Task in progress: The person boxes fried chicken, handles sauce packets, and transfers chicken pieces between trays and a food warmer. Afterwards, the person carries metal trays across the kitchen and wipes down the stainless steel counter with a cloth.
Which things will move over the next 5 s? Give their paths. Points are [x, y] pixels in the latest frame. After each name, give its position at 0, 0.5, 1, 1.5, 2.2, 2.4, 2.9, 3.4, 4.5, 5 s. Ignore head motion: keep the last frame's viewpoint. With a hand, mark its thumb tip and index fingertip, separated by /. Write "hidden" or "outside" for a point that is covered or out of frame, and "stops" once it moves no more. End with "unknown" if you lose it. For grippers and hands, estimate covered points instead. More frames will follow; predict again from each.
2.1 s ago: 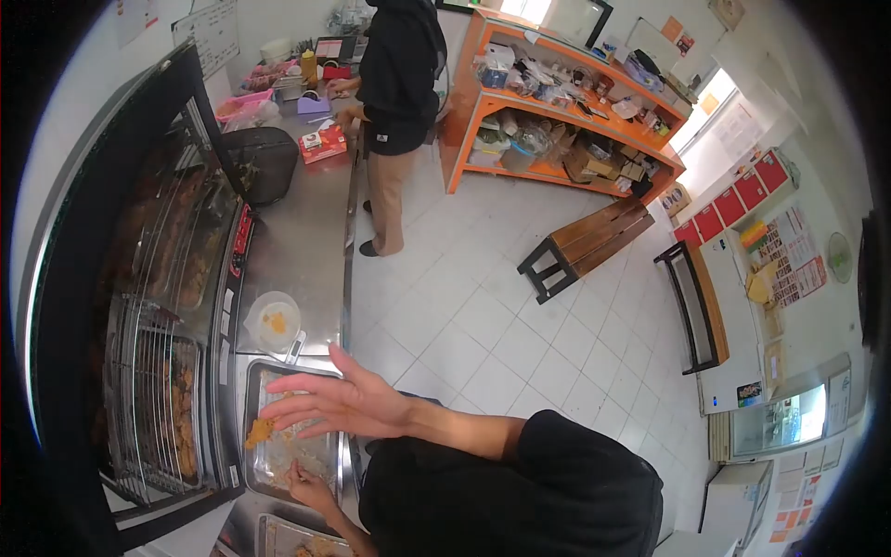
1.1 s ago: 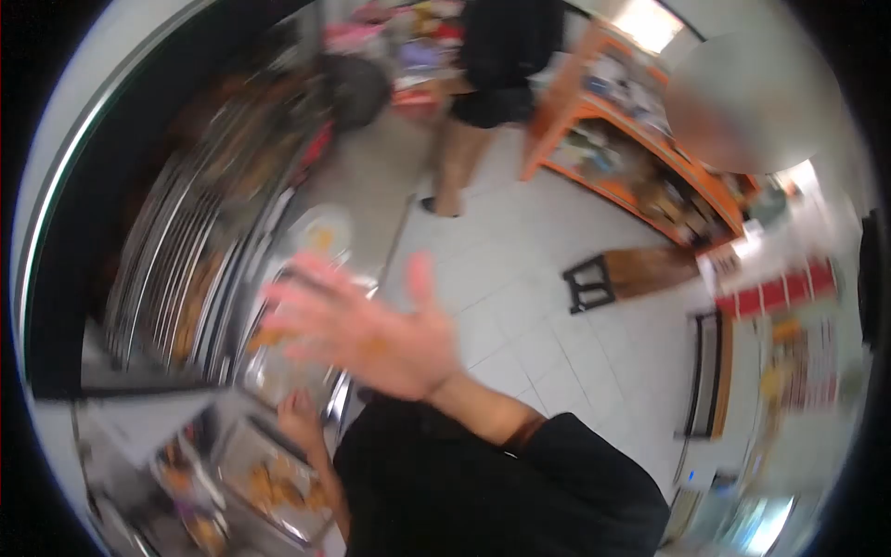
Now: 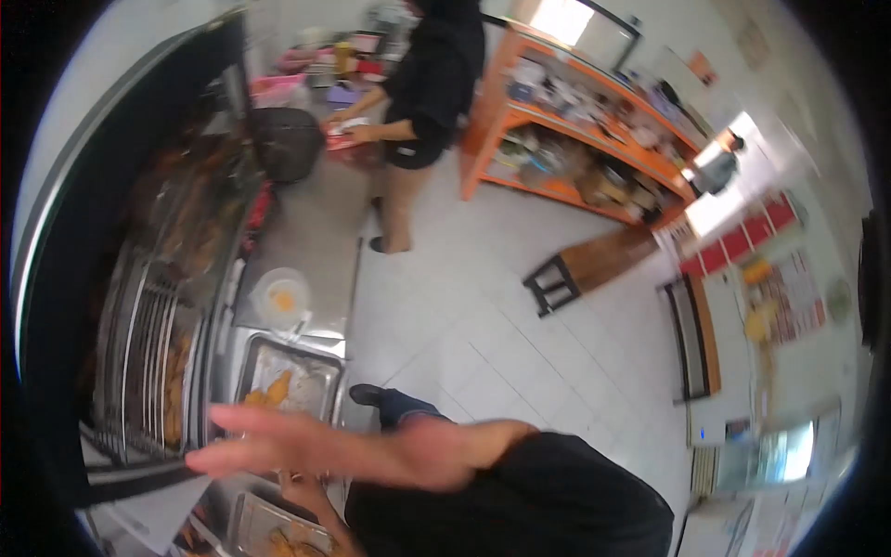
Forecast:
metal tray full of fried chicken: [170, 386] [170, 386] [170, 386] [170, 386] [170, 386] [170, 386] [178, 383] [196, 383] [227, 388] [253, 412]
clear plastic glove: [290, 440] [301, 436] [278, 429] [263, 449] [222, 390] [194, 404] [208, 382] [226, 339] [256, 335] [307, 356]
left hand: [298, 458]/[293, 457] [304, 445]/[299, 442] [304, 446]/[295, 440] [307, 452]/[295, 445] [283, 492]/[279, 491] [250, 473]/[246, 471] [201, 459]/[201, 460] [196, 448]/[204, 447] [228, 471]/[255, 470] [278, 516]/[307, 516]
right hand: [428, 429]/[225, 415] [317, 432]/[311, 434] [299, 419]/[289, 416] [269, 427]/[267, 441] [210, 381]/[213, 386] [179, 394]/[184, 403] [188, 371]/[194, 383] [208, 337]/[212, 346] [244, 330]/[243, 334] [286, 351]/[293, 364]

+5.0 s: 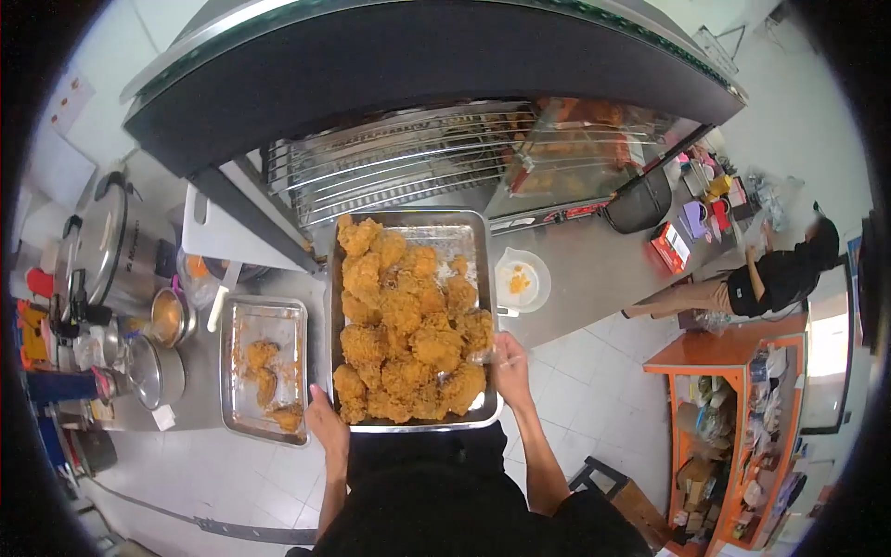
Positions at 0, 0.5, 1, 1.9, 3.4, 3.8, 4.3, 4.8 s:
metal tray full of fried chicken: [414, 320] [399, 303] [400, 228] [379, 166] stops
clear plastic glove: [498, 358] [501, 346] [467, 249] [390, 213] [288, 411] [288, 401] [282, 407] [282, 405]
left hand: [314, 382]/[328, 408] [281, 364]/[299, 393] [289, 278]/[313, 277] [322, 342]/[319, 333] [302, 432]/[289, 431] [290, 426]/[277, 424] [222, 439]/[201, 436] [196, 378]/[188, 371]
right hand: [494, 335]/[483, 344] [492, 324]/[481, 328] [473, 233]/[469, 228] [375, 205]/[369, 203] [293, 424]/[279, 417] [296, 406]/[278, 393] [285, 421]/[271, 415] [294, 422]/[285, 414]

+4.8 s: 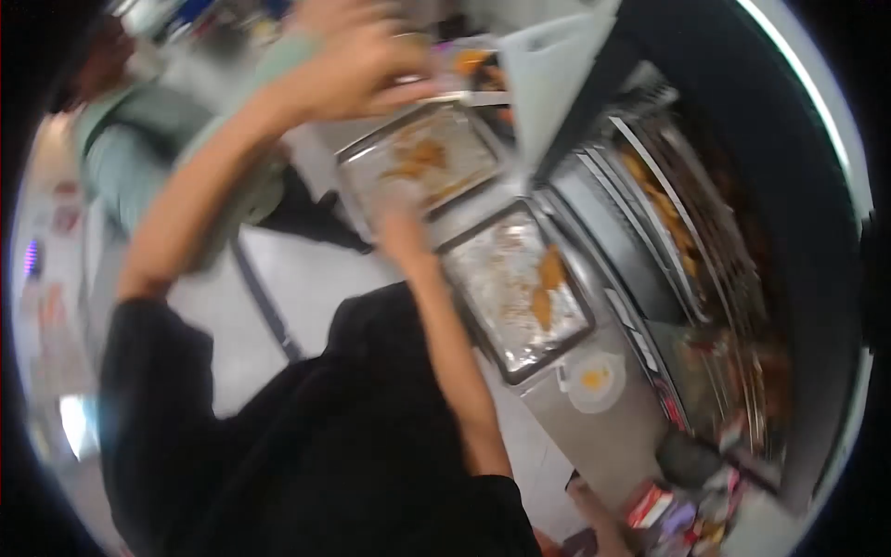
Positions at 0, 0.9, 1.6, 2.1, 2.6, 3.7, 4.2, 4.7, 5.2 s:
sauced fried chicken piece: [376, 213] [376, 213] [376, 213] [381, 209] [378, 205] [679, 276] hidden hidden hidden
clear plastic glove: [394, 203] [550, 375] [384, 209] [388, 215] [382, 216] [654, 300] [570, 244] [401, 186] [390, 181]
left hand: [417, 102]/[416, 90] [498, 400]/[501, 389] [321, 346]/[316, 350] [304, 294]/[303, 300] [330, 226]/[335, 230] [354, 236]/[357, 229] [347, 241]/[349, 231] [336, 238]/[338, 232] [324, 274]/[324, 277]
right hand: [383, 222]/[386, 209] [566, 388]/[563, 359] [367, 215]/[375, 186] [378, 215]/[381, 195] [378, 209]/[384, 199] [678, 290]/[683, 283] [576, 224]/[587, 226] [392, 179]/[394, 174] [377, 177]/[377, 170]

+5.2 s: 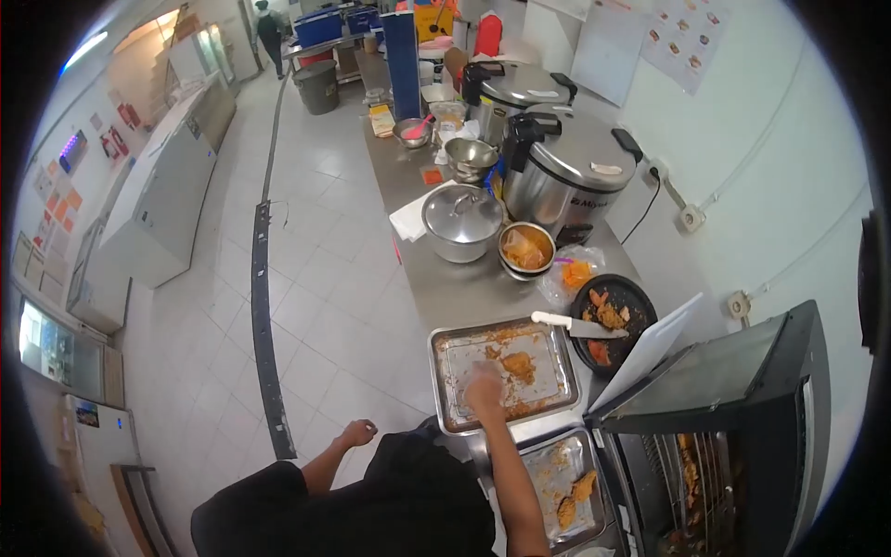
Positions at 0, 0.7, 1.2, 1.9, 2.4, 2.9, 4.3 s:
sauced fried chicken drumstick: [483, 373] [666, 513] [703, 518] hidden hidden hidden hidden
sauced fried chicken chunk: [518, 365] [518, 365] [518, 365] [520, 366] [512, 374] [627, 477] hidden
clear plastic glove: [483, 384] [645, 538] [692, 521] [521, 375] [515, 380] [621, 496] [585, 523]
left hand: [378, 427]/[374, 426] [396, 429]/[393, 424] [406, 418]/[406, 416] [376, 436]/[372, 436] [355, 435]/[354, 426] [392, 393]/[392, 394] [407, 445]/[408, 441]
right hand: [473, 376]/[474, 367] [656, 527]/[663, 529] [703, 507]/[707, 513] [510, 368]/[529, 352] [512, 366]/[517, 364] [647, 498]/[648, 485] [594, 515]/[597, 502]

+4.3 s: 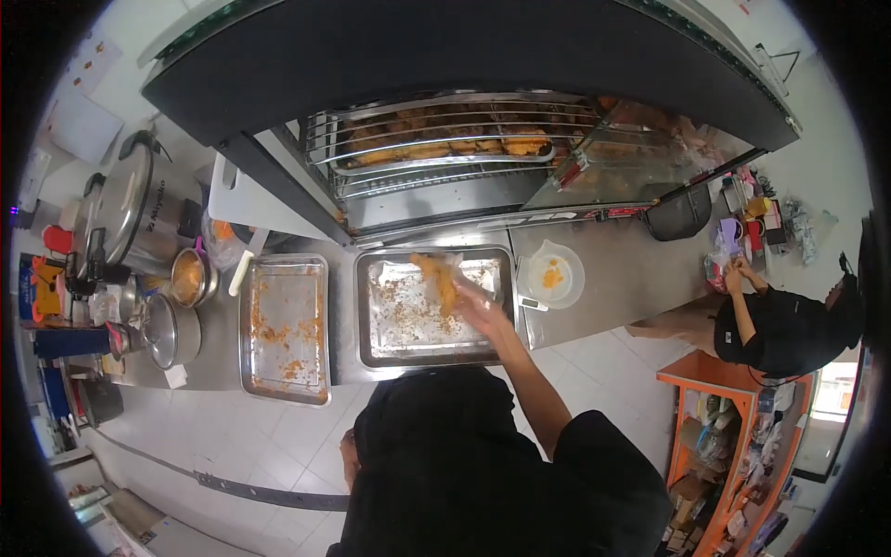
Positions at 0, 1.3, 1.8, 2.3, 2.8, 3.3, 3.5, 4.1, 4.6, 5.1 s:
golden fried chicken piece: [447, 288] [432, 268] [407, 281] [451, 301] [435, 305] hidden hidden hidden hidden [547, 287]
sliding glass door panel: [633, 157] [633, 157] [633, 157] [658, 163] [607, 159] [439, 153] [416, 136] [549, 155] stops
sliding glass door panel: [640, 157] [640, 157] [640, 157] [640, 157] [640, 157] [640, 157] [640, 157] [625, 150] [622, 154] [599, 160]
clear plastic glove: [466, 292] [420, 280] [409, 292] [448, 316] [427, 314] [452, 295] [496, 285] hidden hidden [580, 302]
left hand: [358, 426]/[358, 423] [354, 431]/[358, 429] [364, 402]/[353, 399] [593, 171]/[579, 149] [541, 168]/[519, 155] [376, 186]/[328, 194] [344, 191]/[294, 205] [690, 192]/[696, 184] [685, 190]/[694, 183] [650, 192]/[656, 184]
right hand: [457, 281]/[446, 269] [403, 281]/[405, 260] [398, 293]/[400, 276] [418, 297]/[406, 287] [415, 311]/[413, 303] [433, 307]/[441, 301] [481, 286]/[473, 280] [436, 283]/[435, 267] [438, 283]/[439, 263] [573, 286]/[573, 273]

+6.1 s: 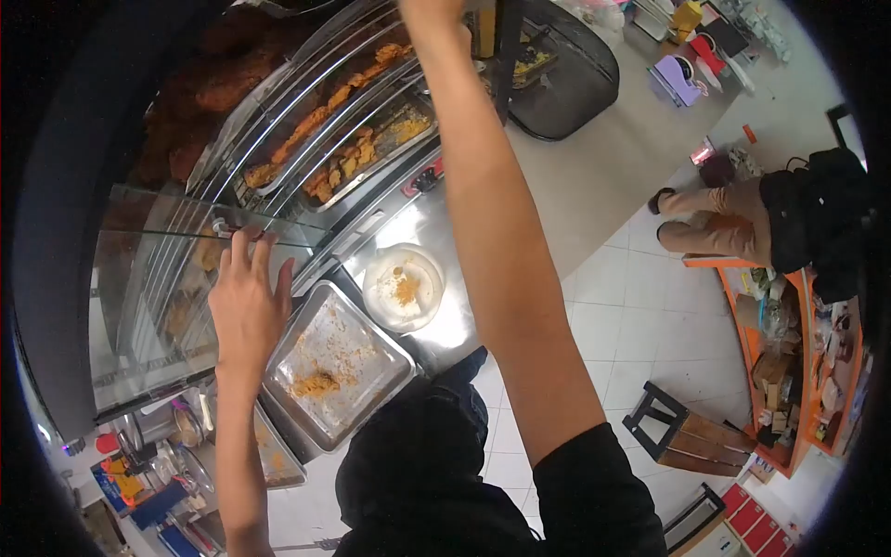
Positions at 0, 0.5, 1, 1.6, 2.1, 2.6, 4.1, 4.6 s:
golden fried chicken piece: [317, 383] [317, 383] [317, 385] [409, 24] hidden hidden hidden hidden
sliding glass door panel: [188, 299] [181, 308] [149, 347] [149, 347] [136, 345] [183, 275] [136, 425] hidden
clear plastic glove: [405, 274] [390, 225] [321, 386] [414, 35] [360, 14] [369, 171] [245, 480] [160, 353]
left hand: [282, 260]/[271, 236] [274, 271]/[262, 252] [238, 365]/[224, 355] [286, 459]/[283, 455] [248, 280]/[216, 253] [248, 218]/[241, 185] [246, 479]/[241, 474] [161, 355]/[155, 357]
right hand: outside [317, 226]/[330, 199] [311, 388]/[297, 375] [358, 27]/[387, 5] [299, 4]/outside [334, 155]/[352, 126] [244, 479]/[243, 478] [233, 435]/[235, 431]

